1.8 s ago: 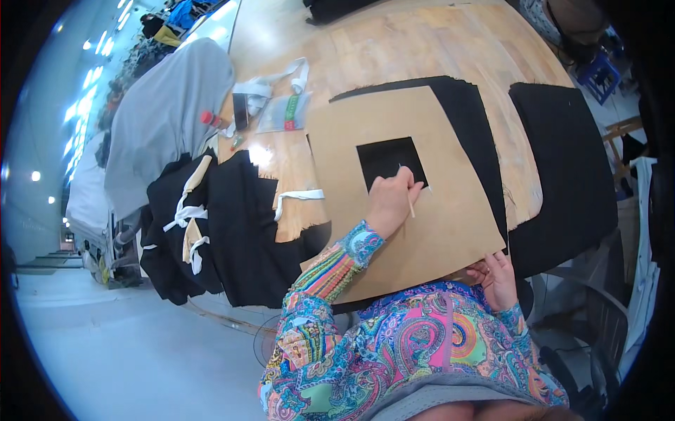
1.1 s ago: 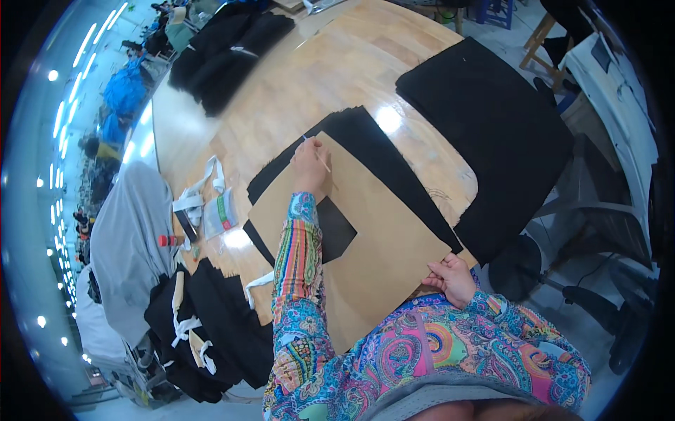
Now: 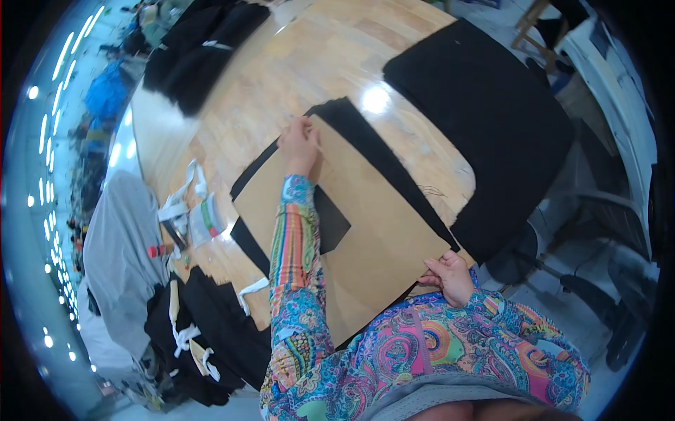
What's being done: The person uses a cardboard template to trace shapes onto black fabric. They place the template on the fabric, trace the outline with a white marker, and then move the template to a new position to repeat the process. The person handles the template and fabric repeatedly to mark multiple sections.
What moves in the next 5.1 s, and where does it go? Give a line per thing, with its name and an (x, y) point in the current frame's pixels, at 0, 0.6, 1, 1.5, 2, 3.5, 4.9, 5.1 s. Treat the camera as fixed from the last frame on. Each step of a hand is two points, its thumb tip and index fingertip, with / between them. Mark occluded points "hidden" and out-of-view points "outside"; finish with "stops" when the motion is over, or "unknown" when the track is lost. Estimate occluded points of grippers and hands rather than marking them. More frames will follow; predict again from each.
brown cardboard template: (353, 250) (349, 241) (338, 242) (338, 232) (341, 233) (342, 236) (342, 234) (339, 243)
thin white marking pen: (302, 128) (242, 277) (224, 344) (204, 363) hidden (222, 369) (200, 368) (215, 324)
beige paper tag: (200, 356) (200, 356) (200, 356) (198, 345) (246, 354) (243, 354) (233, 357) (229, 365)
left hand: (315, 128)/(309, 124) (254, 238)/(244, 237) (217, 344)/(213, 347) (203, 359)/(203, 364) (232, 356)/(230, 355) (223, 363)/(221, 367) (210, 362)/(206, 365) (194, 323)/(191, 326)
right hand: (428, 260)/(427, 258) (438, 247)/(434, 241) (442, 236)/(438, 230) (444, 230)/(441, 225) (444, 231)/(442, 227) (444, 231)/(441, 226) (444, 236)/(441, 230) (437, 244)/(435, 237)

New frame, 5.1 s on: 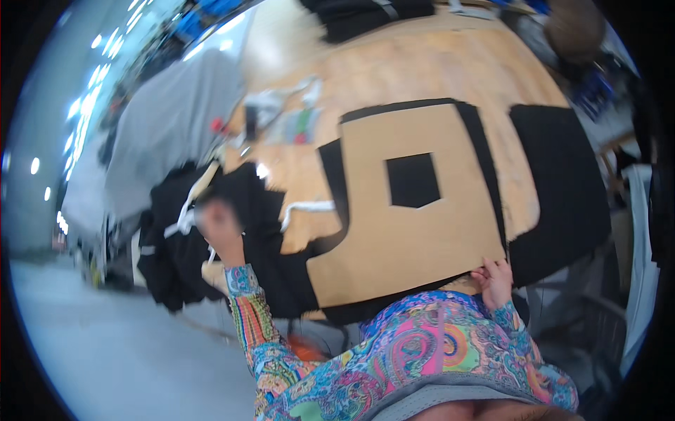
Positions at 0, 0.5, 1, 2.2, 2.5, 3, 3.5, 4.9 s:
brown cardboard template: (408, 216) (422, 212) stops
thin white marking pen: (244, 221) (433, 119) (429, 127) (425, 116) stops
left hand: (227, 206)/(222, 206) (438, 113)/(436, 107) (437, 116)/(435, 110) (434, 111)/(435, 105) stops
right hand: (488, 258)/(487, 253) (478, 264)/(476, 263) (476, 271)/(471, 266) (471, 268)/(461, 275) (470, 267)/(460, 274) (469, 267)/(460, 276) (473, 265)/(464, 275) (478, 268)/(471, 276)

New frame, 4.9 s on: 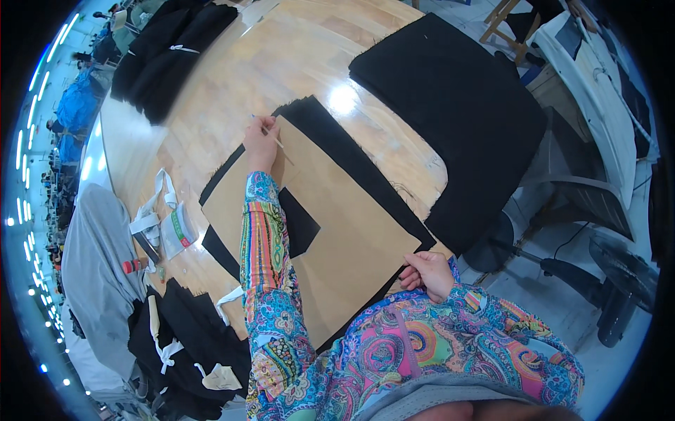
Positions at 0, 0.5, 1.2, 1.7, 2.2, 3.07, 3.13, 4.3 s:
left hand: (277, 125)/(272, 122) (275, 124)/(271, 120) (278, 121)/(274, 117) (277, 120)/(273, 117) (276, 119)/(273, 117) (277, 119)/(273, 118) (279, 119)/(275, 117) (261, 132)/(262, 127)

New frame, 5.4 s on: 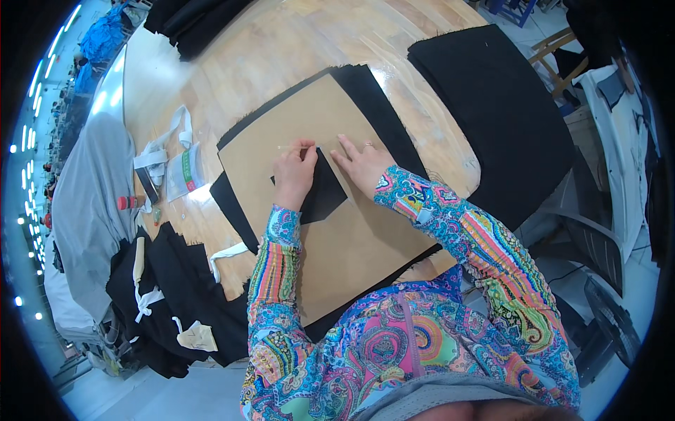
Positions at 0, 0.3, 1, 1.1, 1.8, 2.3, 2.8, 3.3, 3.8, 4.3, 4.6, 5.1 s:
thin white marking pen: (294, 147) (250, 175) (251, 183) (251, 184) (251, 183) (251, 184) (267, 208) (284, 218) (303, 229) (283, 231) (280, 231) (328, 204)
left hand: (312, 147)/(308, 145) (273, 168)/(273, 165) (267, 176)/(265, 174) (265, 177)/(264, 175) (267, 176)/(265, 173) (264, 177)/(263, 174) (279, 202)/(277, 199) (293, 224)/(291, 220) (317, 219)/(316, 216) (299, 225)/(298, 220) (292, 225)/(291, 222) (341, 202)/(339, 197)

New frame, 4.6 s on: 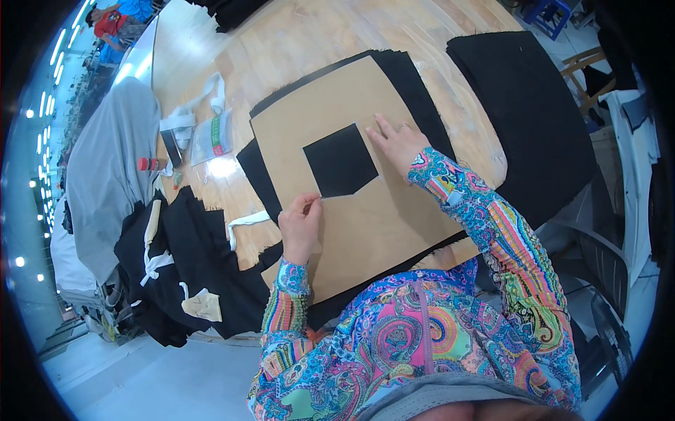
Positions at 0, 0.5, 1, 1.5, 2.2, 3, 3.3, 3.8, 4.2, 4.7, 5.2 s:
thin white marking pen: (304, 205) (357, 182) (356, 184) (334, 201) (330, 203) (329, 127) (330, 124) (356, 181) (329, 192) (307, 204) (287, 215)
left hand: (317, 200)/(316, 197) (369, 181)/(368, 177) (365, 184)/(365, 180) (346, 199)/(346, 195) (342, 199)/(341, 195) (346, 124)/(344, 123) (349, 125)/(346, 123) (363, 174)/(363, 171) (345, 193)/(336, 183) (342, 186)/(333, 177) (291, 205)/(286, 206)

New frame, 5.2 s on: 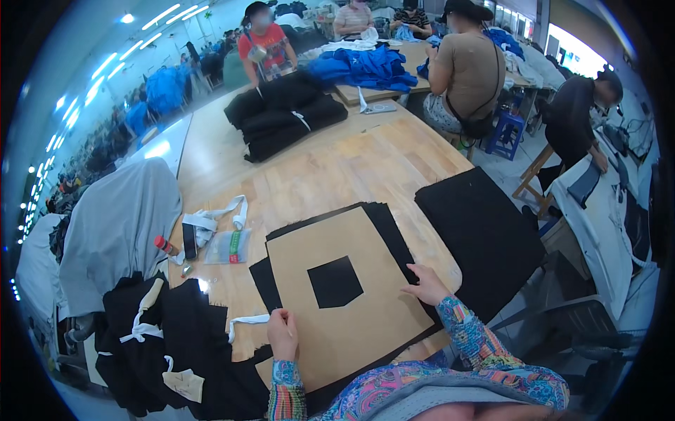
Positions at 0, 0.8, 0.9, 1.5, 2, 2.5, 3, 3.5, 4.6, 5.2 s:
brown cardboard template: (345, 313) (214, 310) (225, 314) (225, 314) (225, 314) (225, 314) (225, 314) (225, 314) (225, 314) (233, 315)
thin white marking pen: (287, 321) (173, 341) (195, 347) (345, 357) (277, 343) (189, 315) (301, 165) (447, 276) (479, 324) (276, 339)
black fabric panel: (336, 285) (336, 285) (348, 295) (342, 291) (347, 287) (416, 311) (424, 138) (477, 204) (487, 240) (485, 238)
left hand: (292, 314)/(286, 314) (192, 338)/(188, 338) (247, 340)/(243, 338) (356, 357)/(353, 354) (294, 355)/(292, 347) (222, 317)/(205, 321) (309, 145)/(305, 139) (451, 271)/(456, 270) (472, 339)/(475, 334) (295, 343)/(287, 340)
right hand: (401, 289)/(408, 265) (406, 343)/(405, 329) (407, 345)/(406, 329) (400, 348)/(398, 332) (393, 308)/(390, 300) (535, 278)/(532, 270) (503, 76)/(494, 71) (537, 187)/(529, 185) (543, 243)/(547, 236) (414, 311)/(410, 303)

